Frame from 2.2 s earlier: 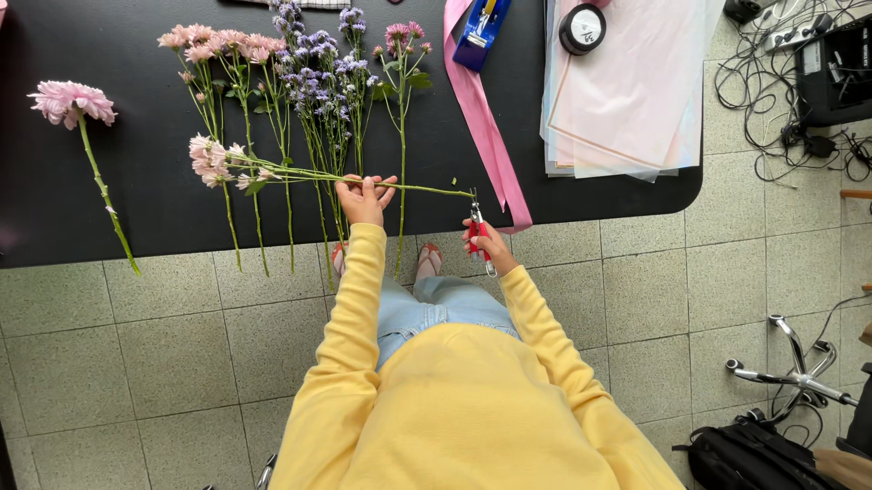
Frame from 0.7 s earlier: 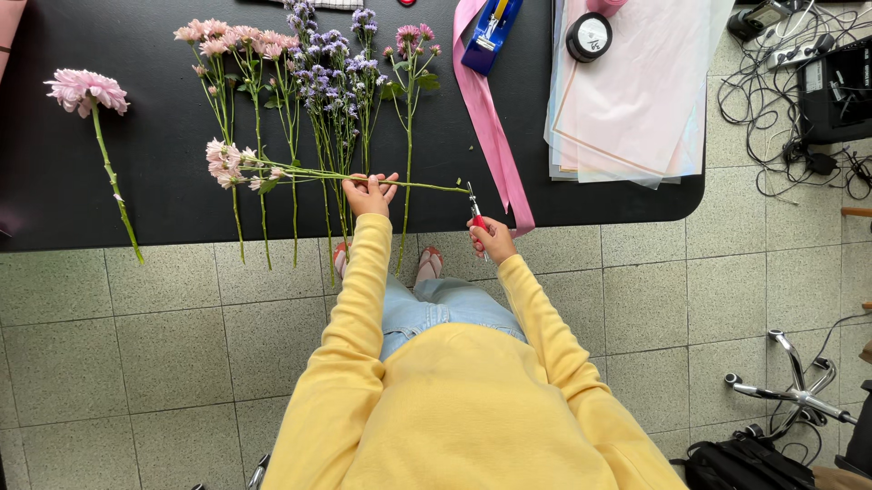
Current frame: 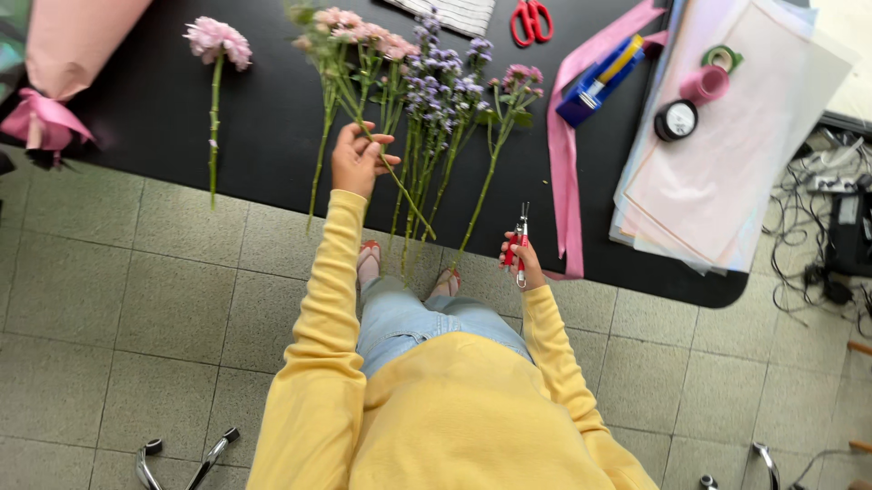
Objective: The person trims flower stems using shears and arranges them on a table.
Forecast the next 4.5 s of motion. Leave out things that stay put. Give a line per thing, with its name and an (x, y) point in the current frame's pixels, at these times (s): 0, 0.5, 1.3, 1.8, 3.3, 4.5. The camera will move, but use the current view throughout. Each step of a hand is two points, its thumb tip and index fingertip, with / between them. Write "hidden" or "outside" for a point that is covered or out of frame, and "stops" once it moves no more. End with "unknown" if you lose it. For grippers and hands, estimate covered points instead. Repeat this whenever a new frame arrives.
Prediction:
red-handled pruning shears: (519, 245) (472, 219) (403, 217) (394, 215) (392, 207) (297, 202)
pale pink spray chrysanthemum stem: (362, 125) (360, 121) (299, 207) (289, 191) (237, 85) (257, 129)
left hand: (375, 141)/(369, 122) (354, 149)/(360, 156) (255, 171)/(260, 180) (262, 162)/(262, 153) (234, 138)/(247, 123) (290, 153)/(293, 143)
right hand: (510, 244)/(505, 231) (461, 227)/(459, 206) (395, 221)/(393, 195) (381, 219)/(384, 193) (382, 209)/(382, 186) (312, 221)/(273, 218)

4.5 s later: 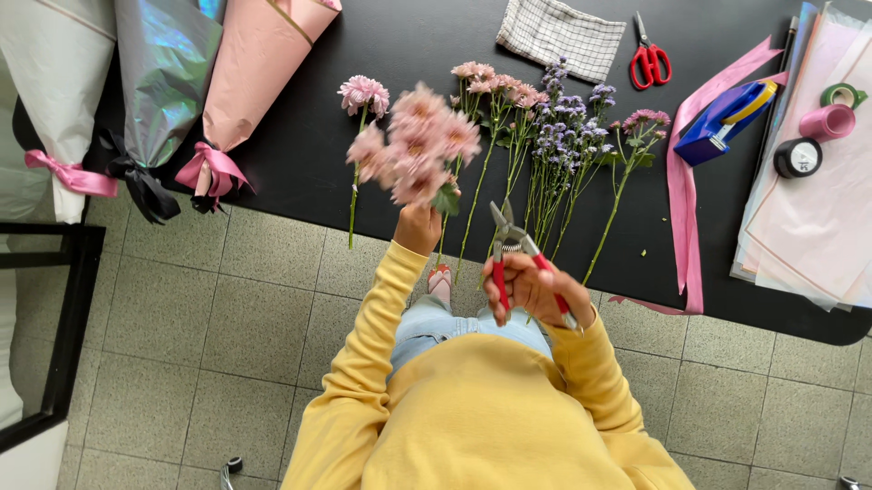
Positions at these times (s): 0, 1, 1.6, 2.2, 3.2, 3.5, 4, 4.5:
red-handled pruning shears: (519, 259) (705, 357) (763, 360) (721, 347) (717, 342) (726, 329) (706, 339) (698, 334)
pale pink spray chrysanthemum stem: (422, 177) (660, 260) (688, 274) (652, 265) (645, 258) (638, 243) (598, 249) (595, 247)
left hand: (451, 199)/(454, 190) (715, 261)/(709, 264) (730, 265)/(727, 268) (696, 256)/(696, 260) (674, 248)/(680, 256) (676, 246)/(678, 248) (638, 232)/(645, 239) (642, 229)/(646, 236)
right hand: (549, 280)/(482, 271) (714, 386)/(666, 364) (771, 383)/(728, 370) (716, 368)/(698, 341) (700, 352)/(708, 323) (712, 350)/(701, 318) (698, 354)/(684, 323) (687, 349)/(680, 315)

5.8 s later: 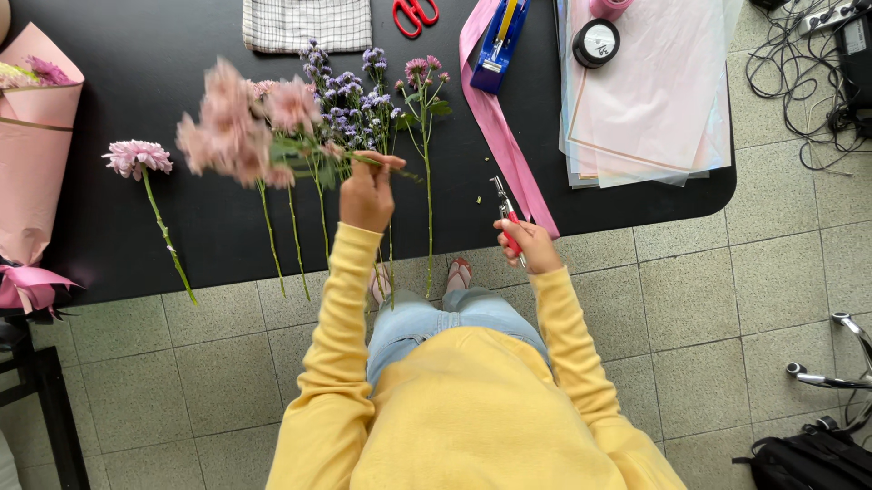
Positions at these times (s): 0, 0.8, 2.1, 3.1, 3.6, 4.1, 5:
red-handled pruning shears: (510, 220) (484, 211) (402, 221) (498, 250) (518, 248) (511, 243) (513, 229)
pale pink spray chrysanthemum stem: (308, 148) (214, 218) (222, 217) stops
pale pink spray chrysanthemum stem: (263, 197) (263, 197) (246, 162) (354, 159) (372, 168) (363, 170) (422, 227)
left hand: (387, 162)/(385, 163) (241, 248)/(235, 244) (273, 195)/(269, 189) (386, 167)/(380, 165) (397, 175)/(391, 173) (390, 177)/(384, 175) (447, 204)/(450, 201)
right hand: (502, 220)/(495, 224) (504, 209)/(459, 208) (418, 225)/(383, 218) (491, 253)/(484, 238) (510, 250)/(502, 240) (502, 245)/(497, 242) (503, 226)/(502, 219)

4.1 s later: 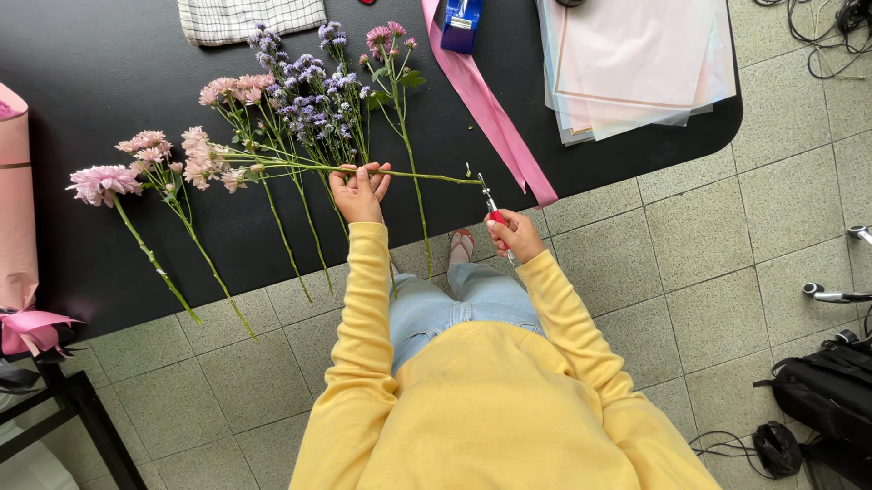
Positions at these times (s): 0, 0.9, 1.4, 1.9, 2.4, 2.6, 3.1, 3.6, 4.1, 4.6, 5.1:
red-handled pruning shears: (496, 218) (498, 201) (468, 201) (444, 211) (431, 228) (432, 231) (444, 230) (439, 229) (455, 218) (517, 199) (549, 190)
pale pink spray chrysanthemum stem: (324, 167) (400, 217) (346, 268) (192, 212) (241, 224) (243, 221) (242, 231) stops
pale pink spray chrysanthemum stem: (266, 192) (266, 192) (266, 192) (266, 192) (266, 192) (266, 192) (266, 192) (280, 189) (260, 173) (392, 221) (442, 222)
left hand: (359, 167)/(351, 167) (421, 189)/(425, 184) (332, 201)/(346, 202) (228, 233)/(231, 226) (259, 246)/(257, 240) (264, 244)/(261, 236) (303, 210)/(284, 209) (312, 205)/(308, 199) (299, 199)/(302, 194) (395, 187)/(396, 182) (464, 187)/(447, 175)
right hand: (486, 222)/(482, 219) (487, 199)/(486, 191) (457, 196)/(456, 188) (434, 203)/(433, 196) (420, 222)/(421, 213) (421, 227)/(424, 217) (436, 224)/(436, 214) (436, 229)/(427, 217) (452, 218)/(442, 204) (515, 195)/(502, 182) (547, 189)/(531, 175)

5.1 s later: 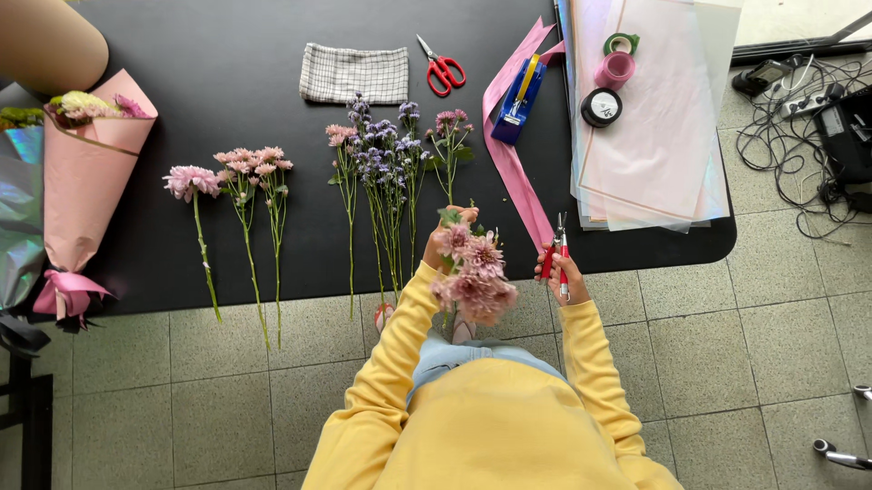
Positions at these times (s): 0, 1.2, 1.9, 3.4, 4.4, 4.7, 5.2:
red-handled pruning shears: (557, 256) (532, 251) (531, 259) (529, 270) (524, 260) stops
pale pink spray chrysanthemum stem: (463, 249) (382, 206) (386, 217) (382, 221) (383, 218) (382, 217) (352, 214)
left hand: (484, 233)/(472, 220) (445, 208)/(446, 208) (421, 218)/(413, 216) (408, 222)/(399, 221) (410, 219)/(401, 217) (409, 218)/(400, 216) (384, 231)/(377, 219)
right hand: (556, 254)/(542, 242) (530, 250)/(516, 239) (527, 261)/(514, 248) (520, 268)/(512, 260) (517, 266)/(515, 261) (518, 260)/(516, 258) (509, 256)/(508, 250)

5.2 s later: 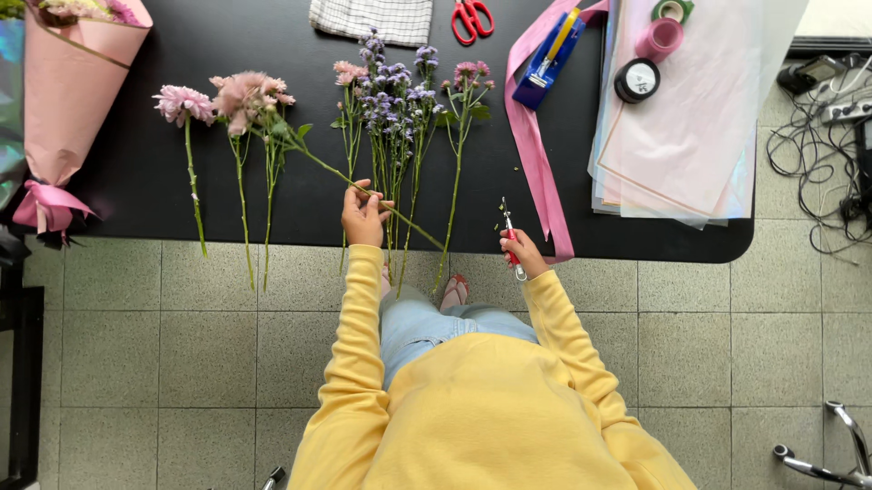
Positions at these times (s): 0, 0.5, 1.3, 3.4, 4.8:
red-handled pruning shears: (511, 242) (471, 234) (419, 270) (499, 267) (535, 261)
pale pink spray chrysanthemum stem: (338, 174) (303, 180) (320, 175) (305, 190) (305, 190)
pale pink spray chrysanthemum stem: (350, 163) (350, 163) (350, 163) (395, 185) (403, 193)
left hand: (372, 195)/(366, 182) (308, 217)/(310, 204) (341, 194)/(329, 189) (450, 201)/(452, 197) (438, 194)/(427, 194)
right hand: (499, 238)/(500, 231) (461, 230)/(461, 222) (411, 264)/(413, 255) (493, 263)/(492, 253) (530, 263)/(520, 248)

